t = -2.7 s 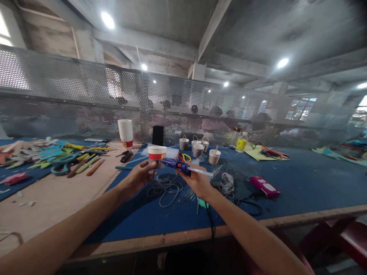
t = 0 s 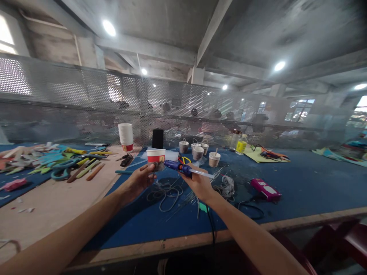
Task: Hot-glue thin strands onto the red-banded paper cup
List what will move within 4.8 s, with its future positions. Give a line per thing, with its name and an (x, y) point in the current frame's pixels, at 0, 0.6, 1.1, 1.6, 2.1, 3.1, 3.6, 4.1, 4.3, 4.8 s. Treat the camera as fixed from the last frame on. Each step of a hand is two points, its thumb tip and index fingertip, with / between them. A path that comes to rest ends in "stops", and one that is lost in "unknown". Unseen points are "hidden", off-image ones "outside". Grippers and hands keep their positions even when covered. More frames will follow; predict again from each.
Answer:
blue hot glue gun: (180, 167) (180, 167) (180, 167) (181, 166) (181, 164) (182, 174) (178, 175) (174, 177) stops
right hand: (181, 173)/(183, 173) (181, 173)/(184, 172) (181, 173)/(184, 172) (182, 172)/(184, 171) (182, 172)/(185, 170) (182, 177)/(190, 182) (164, 173)/(167, 168) (168, 165)/(167, 169) (169, 163)/(168, 167) (171, 162)/(170, 167)

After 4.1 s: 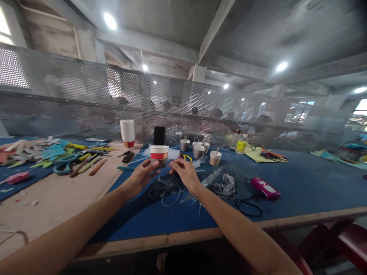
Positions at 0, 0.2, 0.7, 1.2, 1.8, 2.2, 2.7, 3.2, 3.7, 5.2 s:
red-banded paper cup: (159, 156) (160, 157) (162, 157) (163, 157) stops
left hand: (161, 162)/(160, 160) (162, 163)/(161, 161) (161, 163)/(164, 160) (162, 163)/(166, 160) (161, 164)/(167, 161) (161, 165)/(167, 162) (162, 165)/(168, 163) (161, 163)/(164, 163) (165, 166)/(166, 164) (164, 164)/(169, 164)

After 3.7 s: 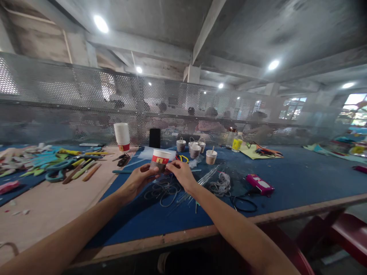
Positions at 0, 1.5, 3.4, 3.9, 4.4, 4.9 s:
red-banded paper cup: (161, 160) (159, 161) hidden (154, 159) stops
blue hot glue gun: hidden hidden (180, 156) (178, 166) (176, 168) (174, 171)
right hand: (165, 165)/(167, 168) (166, 164)/(164, 169) (179, 163)/(181, 166) (175, 173)/(177, 171) unknown

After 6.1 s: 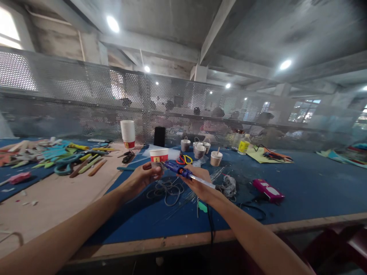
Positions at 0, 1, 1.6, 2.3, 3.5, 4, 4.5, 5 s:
blue hot glue gun: (179, 170) (181, 168) (181, 167) (182, 167) (193, 155) (186, 168) stops
left hand: (163, 169)/(161, 166) (162, 168)/(160, 166) (162, 169)/(158, 166) (160, 168)/(154, 169) unknown
right hand: (180, 176)/(183, 174) (182, 173)/(185, 173) (183, 173)/(185, 173) (184, 172)/(186, 171) (190, 159)/(192, 163) (185, 171)/(194, 180) (185, 167)/(188, 168) (164, 165)/(165, 171)

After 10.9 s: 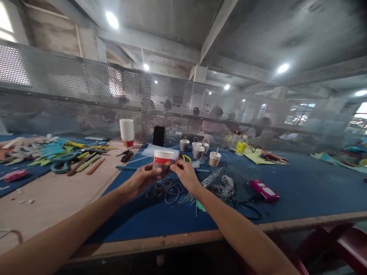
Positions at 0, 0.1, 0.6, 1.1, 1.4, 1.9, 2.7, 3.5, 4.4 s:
red-banded paper cup: (163, 161) (163, 161) (162, 160) (160, 159) (159, 159) (157, 157) (156, 156) (157, 158) (159, 159)
blue hot glue gun: hidden hidden hidden (194, 175) (194, 175) (184, 160) (187, 159) (181, 161) (178, 169)
left hand: (162, 170)/(167, 164) (163, 170)/(167, 164) (163, 167)/(167, 164) (161, 166)/(163, 162) (161, 166)/(162, 162) (158, 164)/(159, 161) (158, 164)/(158, 161) (161, 166)/(158, 164) (161, 167)/(160, 163)
right hand: (171, 166)/(172, 172) (171, 166)/(172, 172) (171, 163)/(171, 169) (168, 167)/(168, 172) (163, 172)/(163, 177) (182, 164)/(183, 162) (190, 164)/(194, 168) (179, 169)/(179, 171) (177, 175)/(180, 175)

